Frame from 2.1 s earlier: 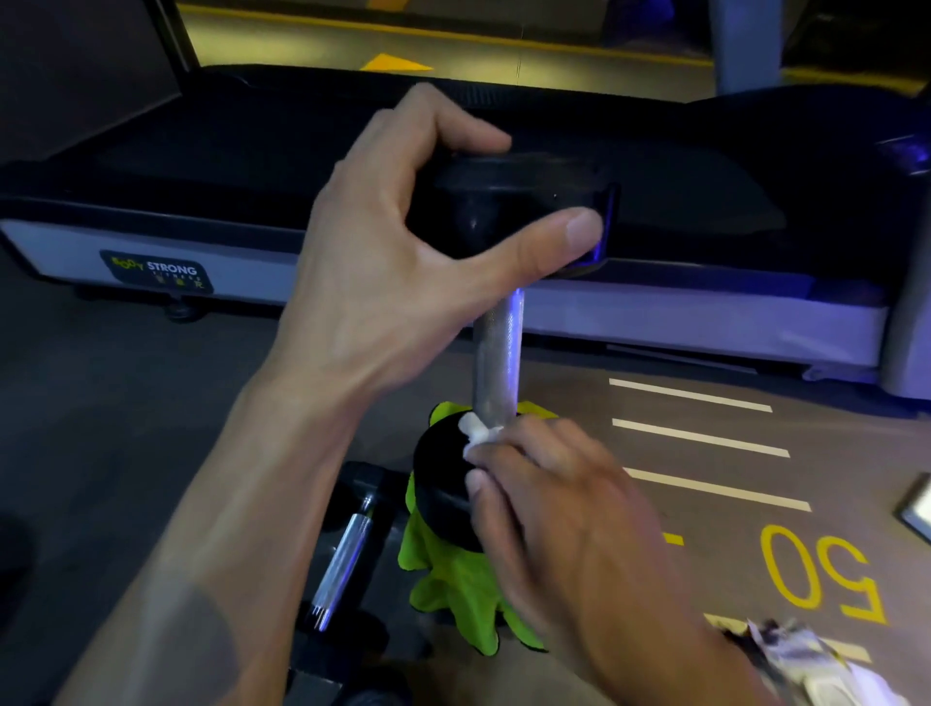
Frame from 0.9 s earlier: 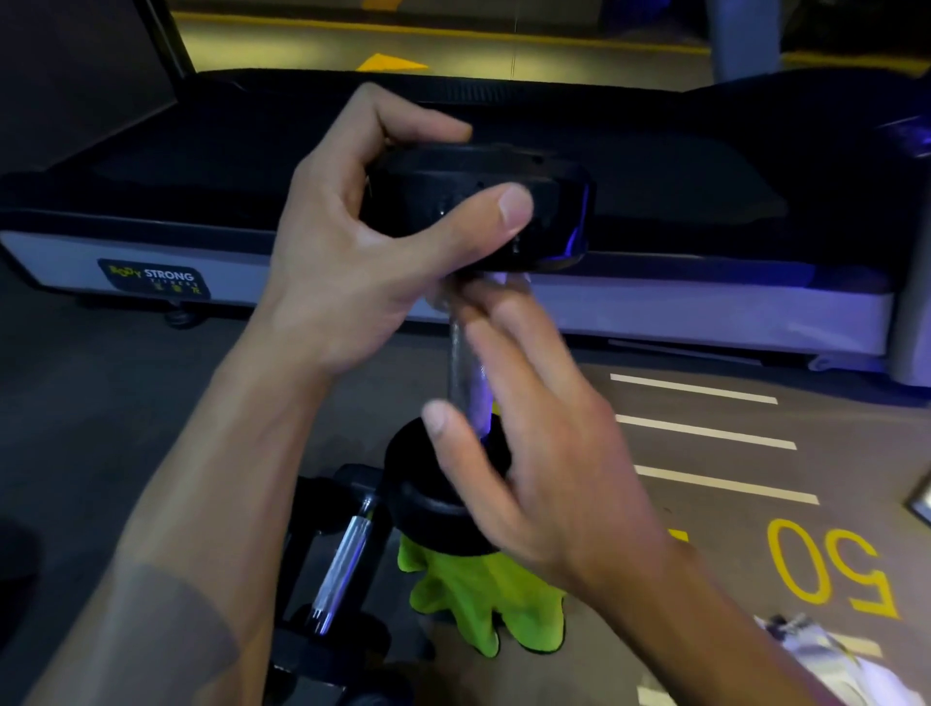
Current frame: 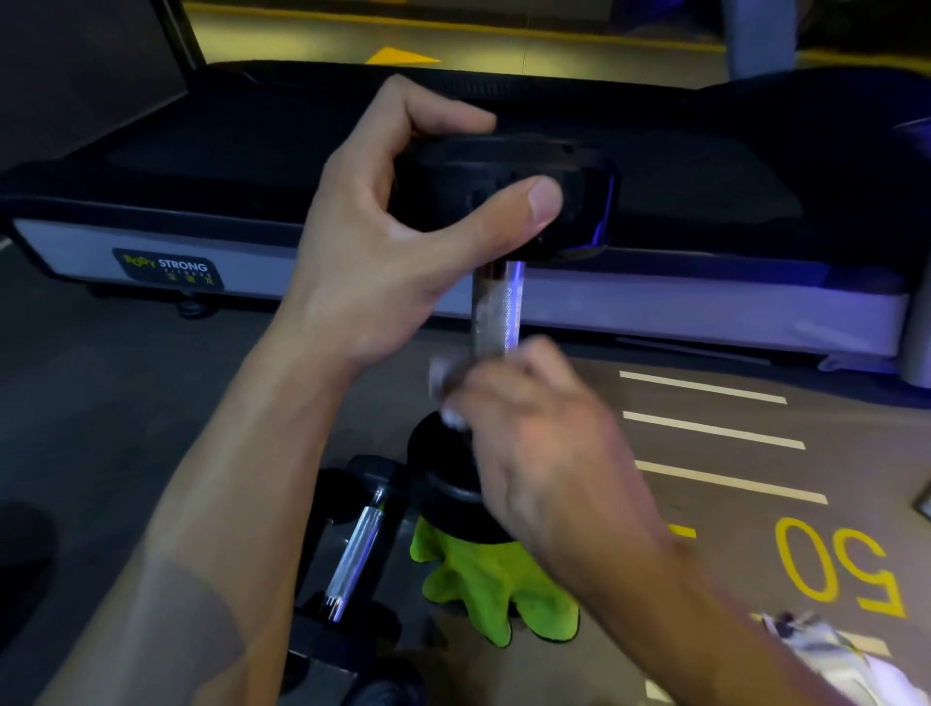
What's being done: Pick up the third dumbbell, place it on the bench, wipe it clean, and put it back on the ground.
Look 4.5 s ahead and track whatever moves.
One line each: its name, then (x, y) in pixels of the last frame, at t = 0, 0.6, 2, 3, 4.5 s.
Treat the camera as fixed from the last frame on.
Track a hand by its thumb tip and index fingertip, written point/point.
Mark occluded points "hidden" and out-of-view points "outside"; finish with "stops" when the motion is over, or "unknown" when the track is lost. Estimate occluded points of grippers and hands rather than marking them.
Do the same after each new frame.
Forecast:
black dumbbell with thick heads and straight knurled handle: (495, 335) (464, 340) (461, 353) (473, 335) (494, 356)
white wet wipe: (448, 389) (452, 453) (498, 407) (469, 350) (512, 388)
left hand: (538, 195)/(481, 148) (464, 185)/(423, 146) (460, 195)/(428, 144) (482, 180)/(443, 140) (520, 201)/(483, 148)
right hand: (478, 424)/(445, 416) (494, 473)/(450, 485) (513, 399)/(497, 404) (485, 424)/(463, 343) (514, 406)/(513, 413)

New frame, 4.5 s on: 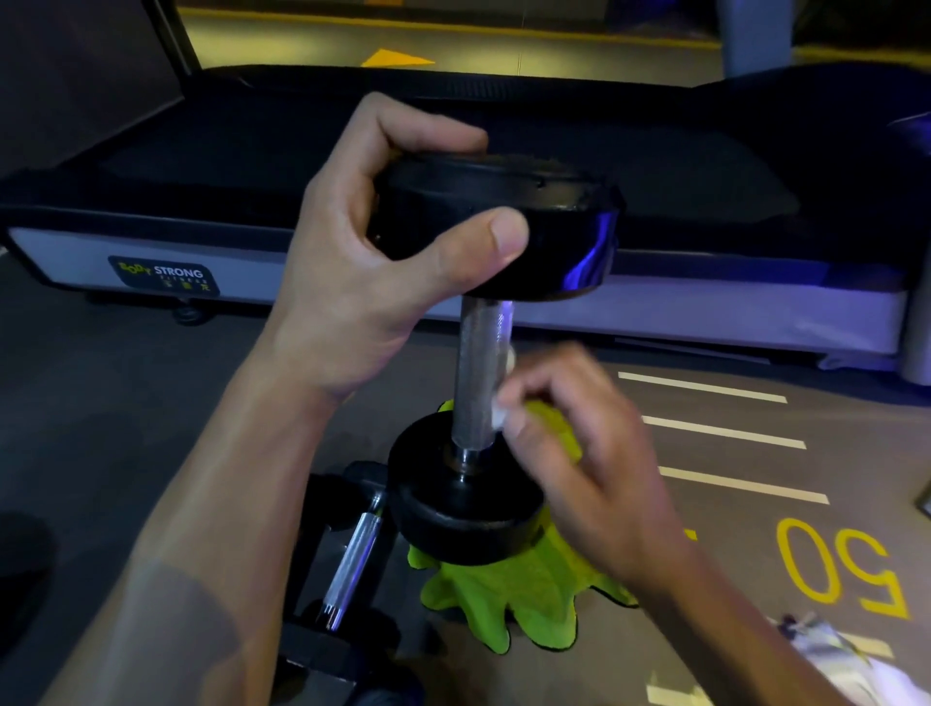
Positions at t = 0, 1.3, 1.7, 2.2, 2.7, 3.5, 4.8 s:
black dumbbell with thick heads and straight knurled handle: (482, 367) (471, 360) (515, 347) (515, 355) (511, 350) (539, 369) (544, 354)
white wet wipe: (503, 396) (447, 406) (548, 394) (531, 314) (531, 418) (589, 402) (586, 342)
left hand: (504, 211)/(467, 157) (530, 271)/(454, 145) (533, 216)/(495, 146) (518, 226)/(486, 155) (505, 219)/(474, 149) (570, 248)/(533, 160) (578, 235)/(541, 151)
right hand: (505, 415)/(505, 422) (448, 436)/(463, 388) (539, 413)/(524, 387) (536, 339)/(548, 311) (534, 423)/(530, 399) (611, 358)/(593, 347) (584, 315)/(570, 351)

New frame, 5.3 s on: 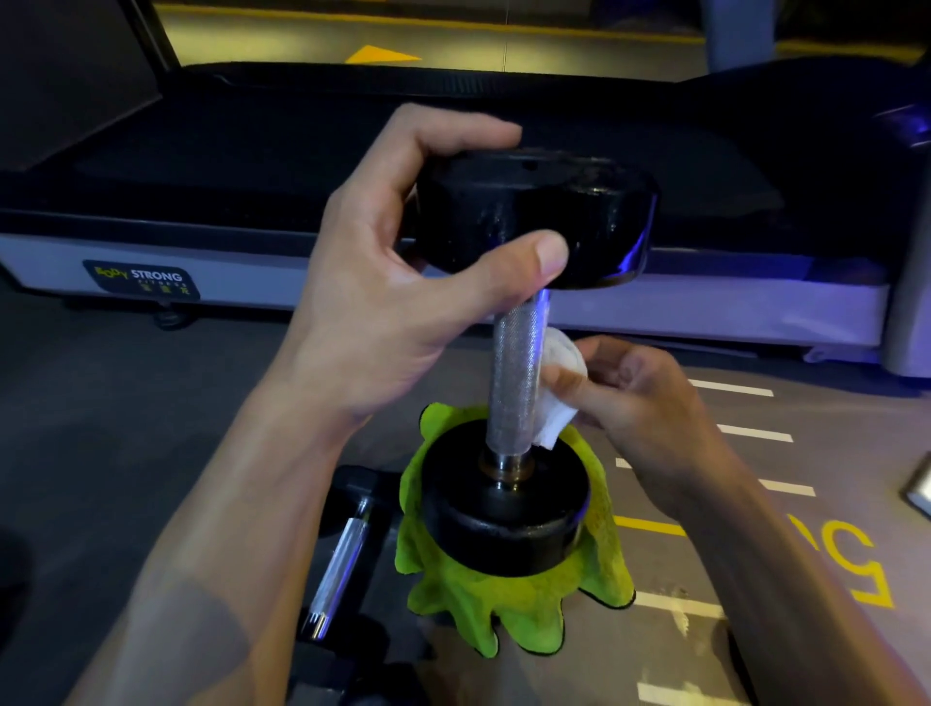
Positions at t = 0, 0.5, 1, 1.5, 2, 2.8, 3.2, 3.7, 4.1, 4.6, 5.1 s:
white wet wipe: (559, 384) (579, 373) (562, 417) (466, 403) (506, 445) (490, 417) (496, 415) (515, 398) (502, 388) (533, 425) (548, 401)
left hand: (548, 244)/(508, 157) (553, 242)/(514, 159) (555, 244)/(512, 157) (546, 255)/(499, 164) (543, 247)/(496, 165) (537, 244)/(488, 166) (554, 251)/(503, 163) (566, 259)/(519, 166) (545, 256)/(499, 165) (551, 243)/(505, 157) (535, 233)/(492, 152)
right hand: (541, 375)/(543, 376) (560, 327)/(586, 356) (601, 379)/(547, 404) (524, 349)/(459, 387) (511, 468)/(485, 418) (475, 418)/(459, 382) (481, 406)/(472, 395) (442, 387)/(465, 385) (463, 378)/(482, 356) (484, 459)/(474, 397) (620, 315)/(495, 316)

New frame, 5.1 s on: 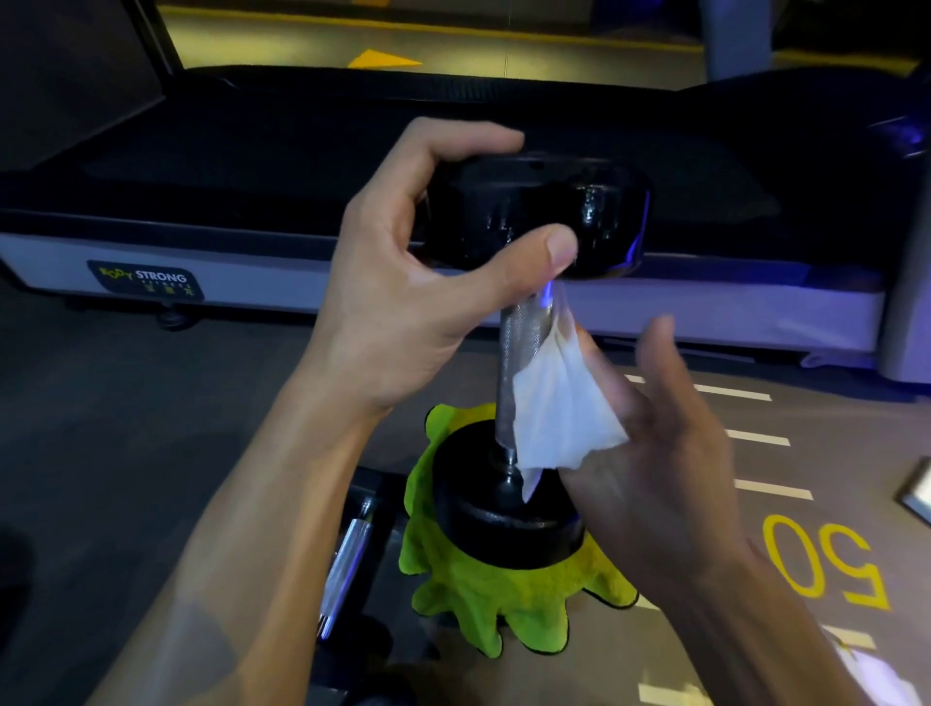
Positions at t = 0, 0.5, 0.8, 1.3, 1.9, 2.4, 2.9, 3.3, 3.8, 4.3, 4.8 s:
black dumbbell with thick heads and straight knurled handle: (522, 361) (530, 364) (532, 368) (530, 360) (530, 357) (517, 358) (517, 365) (520, 371) (515, 370) (508, 372) (495, 377)
white wet wipe: (559, 403) (528, 398) (507, 350) (543, 355) (518, 338) (504, 315) (492, 348) (517, 366) (529, 326) (497, 391) (488, 414)
left hand: (551, 240)/(509, 162) (569, 245)/(523, 163) (571, 250)/(523, 168) (558, 235)/(519, 162) (562, 229)/(520, 158) (535, 231)/(494, 163) (541, 240)/(496, 169) (543, 248)/(500, 173) (529, 241)/(486, 169) (524, 241)/(473, 167) (508, 255)/(457, 176)
right hand: (630, 320)/(507, 319) (527, 370)/(507, 319) (521, 288)/(517, 279) (556, 301)/(500, 301) (552, 274)/(502, 295) (522, 284)/(501, 274) (519, 288)/(498, 311) (526, 296)/(501, 340) (477, 325)/(491, 362) (473, 417)/(469, 419) (462, 417)/(470, 381)

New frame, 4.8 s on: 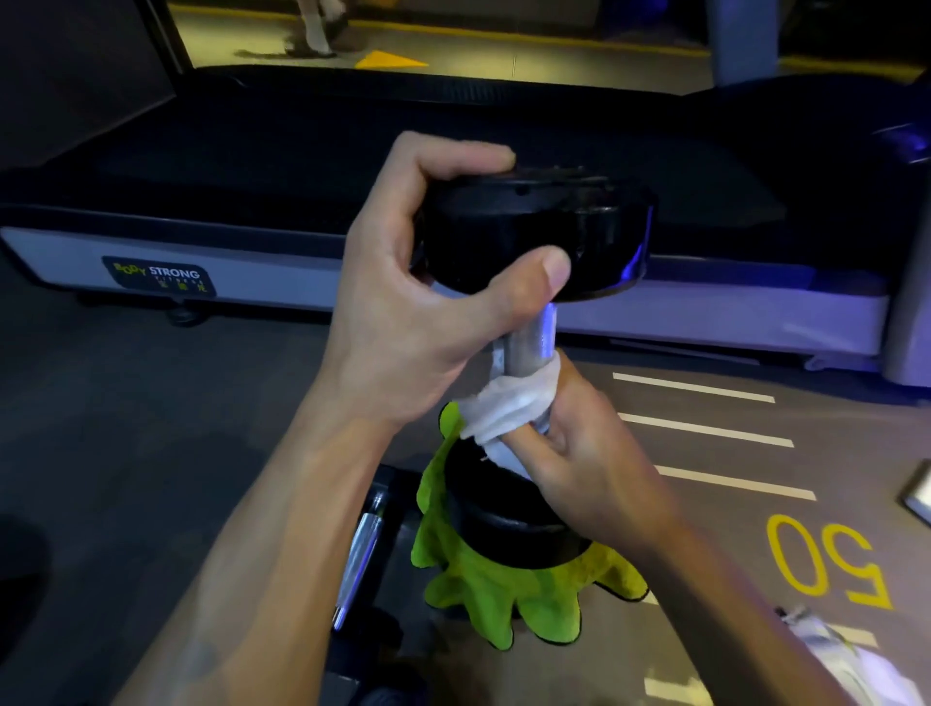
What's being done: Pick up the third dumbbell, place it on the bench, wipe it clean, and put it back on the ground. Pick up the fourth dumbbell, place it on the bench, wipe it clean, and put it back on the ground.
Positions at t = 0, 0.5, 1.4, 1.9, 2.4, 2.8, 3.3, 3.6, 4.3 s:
black dumbbell with thick heads and straight knurled handle: (527, 370) (547, 376) (560, 367) (551, 366) (546, 373) (540, 377) (511, 361) (464, 352) (126, 500)
white wet wipe: (511, 408) (562, 429) (527, 438) (516, 409) (563, 367) (526, 458) (547, 445) (530, 424) (312, 536)
left hand: (543, 253)/(493, 177) (582, 264)/(528, 178) (601, 249)/(549, 175) (584, 253)/(535, 175) (565, 262)/(522, 176) (545, 272)/(500, 172) (528, 374)/(531, 369) (459, 343)/(488, 357) (143, 489)/(116, 540)
right hand: (486, 410)/(492, 375) (559, 437)/(523, 391) (511, 451)/(504, 411) (521, 408)/(501, 395) (544, 351)/(515, 366) (520, 464)/(499, 415) (551, 442)/(526, 437) (531, 430)/(494, 390) (342, 538)/(327, 535)

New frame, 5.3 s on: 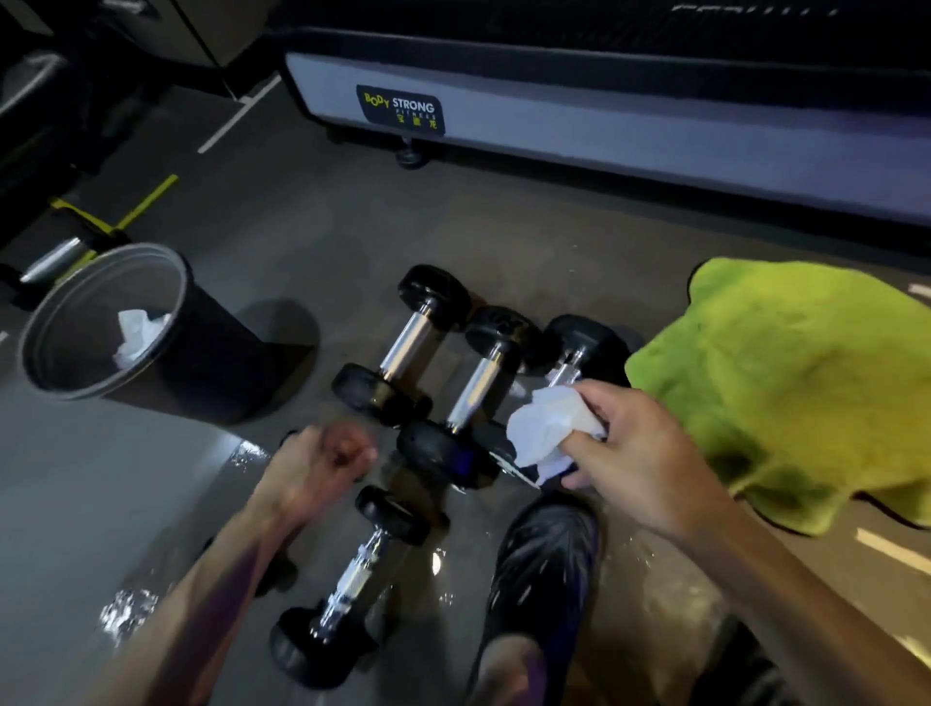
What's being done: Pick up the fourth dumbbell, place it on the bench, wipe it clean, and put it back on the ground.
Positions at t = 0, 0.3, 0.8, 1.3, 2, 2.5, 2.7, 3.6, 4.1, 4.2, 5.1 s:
small black dumbbell with red and white label and contoured chrome handle: (351, 582) (351, 582) (349, 582) (452, 406) outside outside outside outside outside outside outside
white wet wipe: (550, 428) (598, 458) (590, 456) (761, 361) outside outside outside outside outside outside outside
left hand: (376, 453)/(372, 463) (352, 540)/(350, 542) (376, 540)/(387, 550) (494, 347)/(494, 357) outside outside outside outside outside outside outside
right hand: (575, 435)/(546, 425) (620, 466)/(591, 459) (612, 460)/(585, 451) (765, 361)/(738, 336) outside outside outside (909, 299)/outside outside outside/(927, 312) outside

